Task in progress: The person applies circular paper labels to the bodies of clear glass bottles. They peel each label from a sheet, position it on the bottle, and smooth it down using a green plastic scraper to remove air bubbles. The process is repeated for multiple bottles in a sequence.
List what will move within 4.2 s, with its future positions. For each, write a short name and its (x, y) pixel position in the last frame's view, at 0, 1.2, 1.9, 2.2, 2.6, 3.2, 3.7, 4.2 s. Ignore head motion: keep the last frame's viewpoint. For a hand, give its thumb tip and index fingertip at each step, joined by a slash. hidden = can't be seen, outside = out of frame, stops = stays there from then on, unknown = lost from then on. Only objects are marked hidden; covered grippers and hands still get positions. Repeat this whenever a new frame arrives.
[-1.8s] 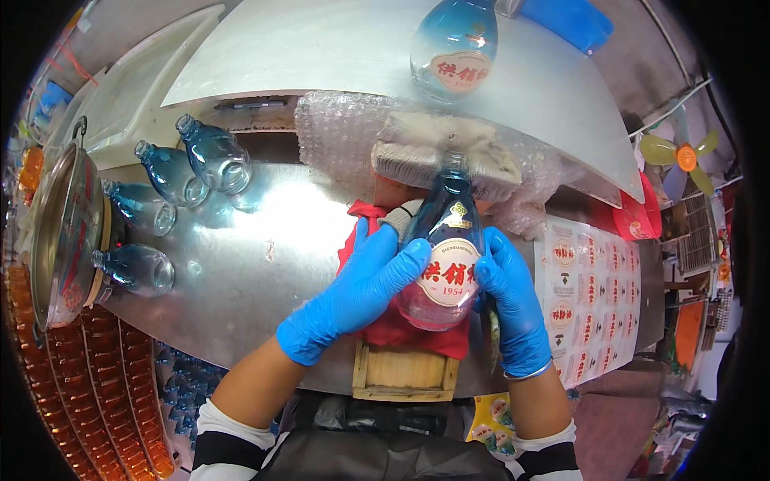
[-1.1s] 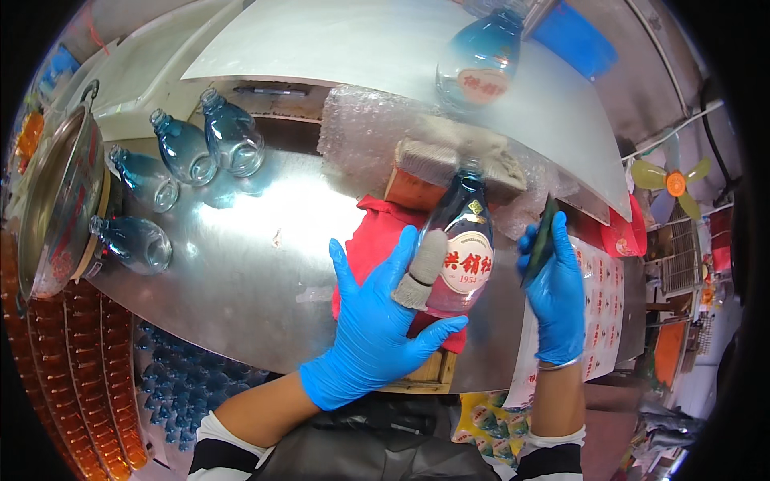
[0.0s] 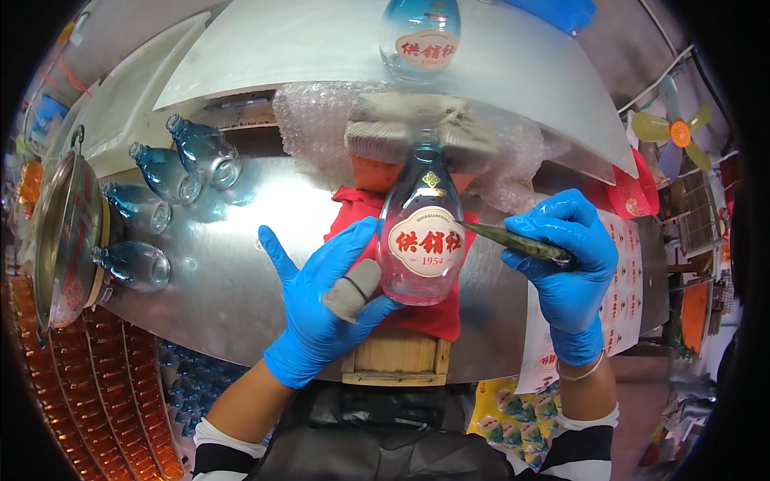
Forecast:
blue-tinted glass bottle: (423, 226) (407, 218) (420, 228) (416, 223) (429, 221) (424, 220) (423, 222) (427, 218)
green plastic scraper: (517, 243) (489, 270) (494, 206) (455, 236) (456, 310) (493, 323) (489, 326) (439, 320)
left hand: (393, 295)/(387, 242) (400, 294)/(430, 243) (415, 293)/(401, 204) (418, 289)/(381, 198) (433, 291)/(378, 196) (425, 298)/(369, 190) (400, 294)/(363, 203) (417, 294)/(357, 204)
right hand: (501, 257)/(515, 223) (493, 269)/(497, 253) (486, 196)/(497, 179) (463, 273)/(462, 249) (452, 349)/(437, 331) (466, 336)/(494, 308) (464, 335)/(490, 309) (418, 350)/(404, 339)

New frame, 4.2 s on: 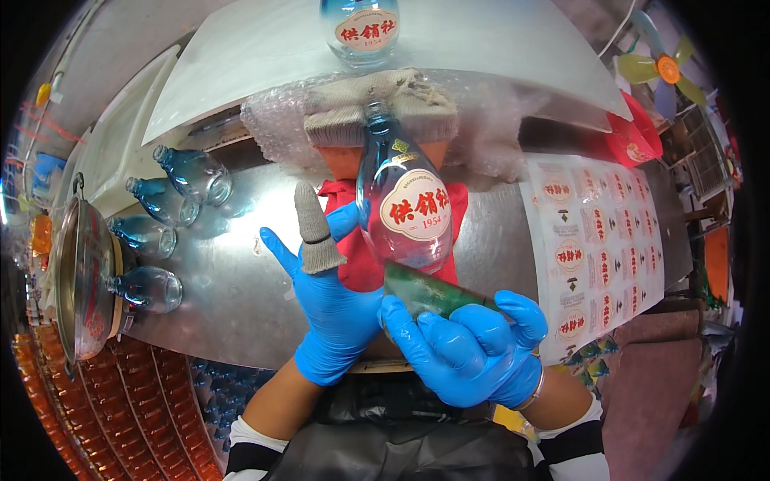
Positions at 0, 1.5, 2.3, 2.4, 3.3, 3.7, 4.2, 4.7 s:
blue-tinted glass bottle: (403, 195) (402, 199) (388, 197) (387, 198) (389, 198) (385, 200) (571, 413) (543, 443)
green plastic scraper: (431, 297) (499, 245) (460, 233) (454, 236) (480, 260) (498, 255) (636, 418) (560, 461)
left hand: (409, 275)/(330, 194) (380, 266)/(348, 182) (395, 276)/(319, 175) (398, 275)/(337, 182) (391, 275)/(420, 244) (406, 280)/(361, 184) (483, 448)/(521, 280) (522, 367)/(563, 287)
right hand: (415, 332)/(394, 321) (493, 256)/(507, 223) (458, 287)/(457, 272) (465, 283)/(460, 280) (501, 229)/(482, 227) (526, 203)/(491, 207) (617, 372)/(612, 334) (553, 455)/(559, 457)

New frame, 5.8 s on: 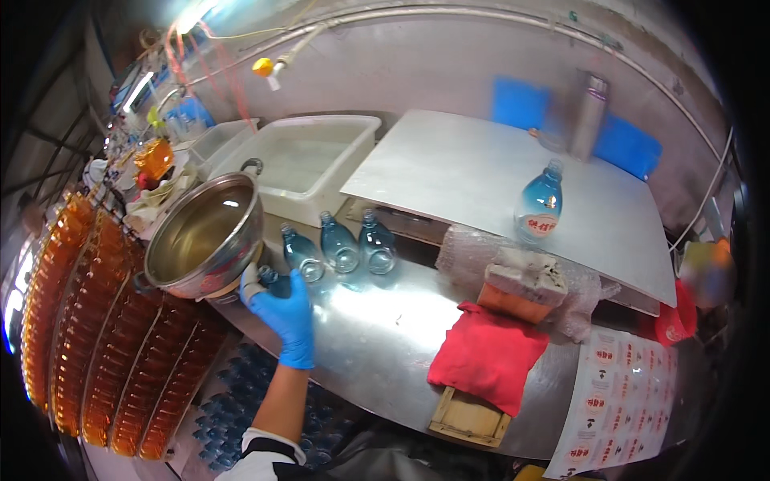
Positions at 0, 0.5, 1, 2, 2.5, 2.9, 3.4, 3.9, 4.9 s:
blue-tinted glass bottle: (276, 284) (426, 327) (486, 333) (500, 330) (487, 342) (498, 342) (504, 328) stops
green plastic scraper: hidden (624, 454) (648, 376) (647, 370) (692, 321) (672, 338) (594, 380) (543, 369) (513, 402)
round label with red lettering: hidden hidden hidden hidden (688, 301) (694, 297) (564, 356) (512, 341) (509, 339)
left hand: (289, 272)/(255, 264) (429, 319)/(434, 284) (499, 301)/(487, 291) (494, 374)/(489, 308) (495, 378)/(477, 313) (498, 381)/(486, 307) (504, 374)/(493, 298) (502, 368)/(495, 299) (511, 306)/(514, 301)
right hand: outside (648, 429)/(639, 435) (631, 358)/(640, 332) (651, 334)/(656, 328) (692, 304)/(695, 304) (701, 293)/(703, 293) (582, 346)/(585, 337) (522, 329)/(524, 318) (511, 359)/(527, 362)

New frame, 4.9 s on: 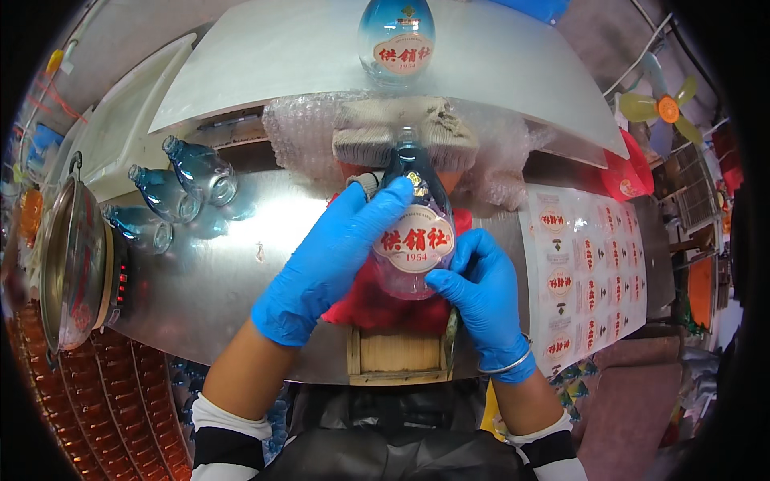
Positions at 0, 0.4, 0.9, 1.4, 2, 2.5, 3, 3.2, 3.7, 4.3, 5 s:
green plastic scraper: (451, 331) (473, 323) (465, 331) (468, 327) (472, 320) (452, 300) (402, 314) (427, 327) (422, 325) (495, 296) (421, 297)
round label with red lettering: (414, 239) (412, 227) (414, 227) (411, 225) (411, 224) (416, 227) (423, 227) (426, 229) (414, 235) (408, 249) (416, 250)
left hand: (398, 190)/(406, 180) (386, 264)/(377, 192) (398, 208)/(400, 184) (399, 275)/(378, 186) (401, 275)/(377, 185) (409, 275)/(378, 187) (420, 292)/(354, 181) (418, 290)/(359, 194) (412, 295)/(364, 197) (396, 261)/(374, 190) (409, 170)/(422, 184)
right hand: (428, 269)/(455, 264) (457, 249)/(454, 255) (431, 259)/(454, 259) (436, 261)/(452, 257) (460, 243)/(456, 253) (459, 290)/(472, 281) (413, 338)/(399, 328) (422, 358)/(405, 348) (421, 360)/(401, 349) (479, 301)/(498, 290) (444, 304)/(432, 289)

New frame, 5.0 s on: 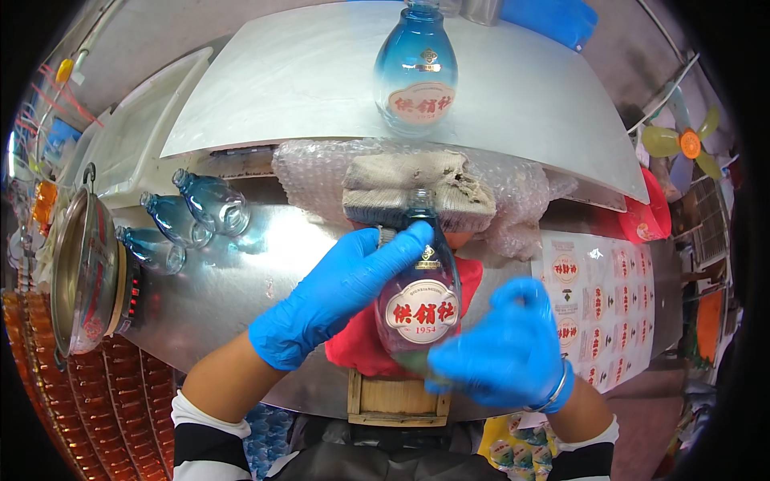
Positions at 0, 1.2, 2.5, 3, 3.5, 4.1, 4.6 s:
green plastic scraper: (421, 363) (477, 360) (501, 305) (485, 307) (486, 292) (498, 307) (430, 388)
round label with red lettering: (422, 313) (419, 310) (423, 299) (426, 303) (422, 299) (432, 298) (442, 301)
left hand: (422, 235)/(436, 242) (401, 308)/(391, 239) (432, 358)/(402, 278) (436, 356)/(388, 280) (435, 355)/(385, 275) (441, 355)/(383, 248) (431, 346)/(383, 258)
right hand: (443, 369)/(432, 360) (435, 310)/(468, 295) (524, 257)/(497, 265) (500, 283)/(510, 282) (500, 261)/(511, 260) (492, 316)/(498, 303) (432, 415)/(410, 413)

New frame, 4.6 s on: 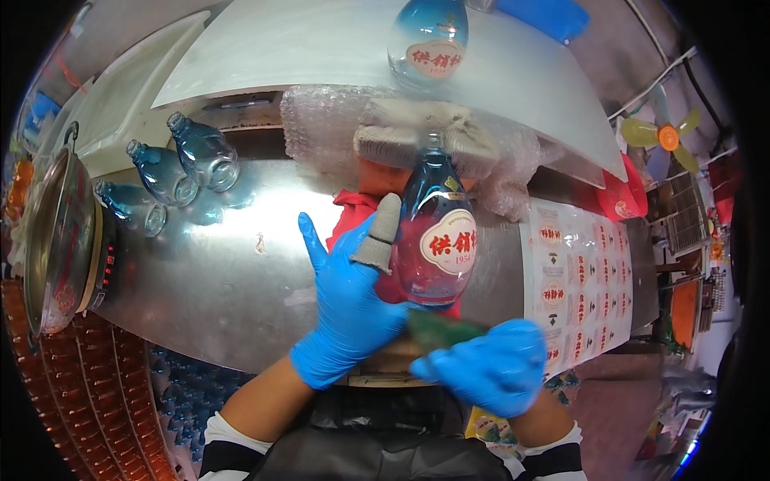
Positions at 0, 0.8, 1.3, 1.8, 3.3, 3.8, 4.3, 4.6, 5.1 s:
blue-tinted glass bottle: (434, 226) (420, 223) (426, 225) (429, 275) hidden hidden hidden hidden hidden
blue-tinted glass bottle: (134, 207) (134, 207) (134, 207) (134, 207) hidden (119, 196) (142, 232) (396, 232) (398, 226)
green plastic scraper: (443, 333) (464, 309) (482, 233) (565, 268) hidden hidden hidden hidden hidden
round label with red lettering: (450, 243) (420, 238) (421, 244) (409, 306) hidden hidden hidden hidden hidden
left hand: (436, 294)/(393, 196) (419, 296)/(380, 200) (427, 302)/(386, 190) (430, 344)/(372, 201) (497, 388)/(553, 337) (144, 174)/(113, 174) (154, 227)/(138, 201) (415, 223)/(380, 165) (420, 231)/(367, 161)
right hand: (443, 367)/(427, 358) (471, 345)/(462, 341) (488, 222)/(496, 207) (560, 194)/(517, 187) (489, 469)/(487, 472) unknown

